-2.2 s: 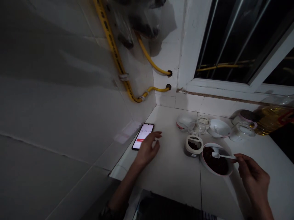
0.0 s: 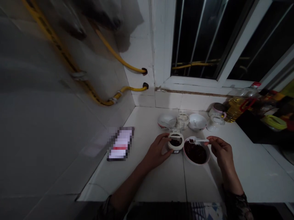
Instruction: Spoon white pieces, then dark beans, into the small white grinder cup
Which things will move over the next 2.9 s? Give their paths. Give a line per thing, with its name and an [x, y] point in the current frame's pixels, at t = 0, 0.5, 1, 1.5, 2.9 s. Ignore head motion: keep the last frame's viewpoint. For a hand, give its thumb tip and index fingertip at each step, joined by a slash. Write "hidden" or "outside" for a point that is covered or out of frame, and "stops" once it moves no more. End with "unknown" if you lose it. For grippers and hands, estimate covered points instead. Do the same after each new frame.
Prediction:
small white plastic spoon: [199, 141] [195, 139] [194, 145] [199, 146] [188, 138]
right hand: [208, 138]/[206, 139] [205, 139]/[201, 139] [200, 139]/[197, 142] [206, 140]/[205, 142] [198, 137]/[195, 137]

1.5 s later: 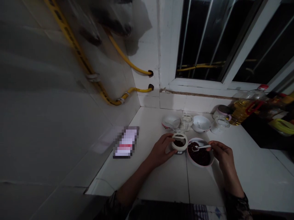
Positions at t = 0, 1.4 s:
small white plastic spoon: [203, 147] [192, 139]
right hand: [210, 142]/[209, 143] [203, 138]/[199, 138]

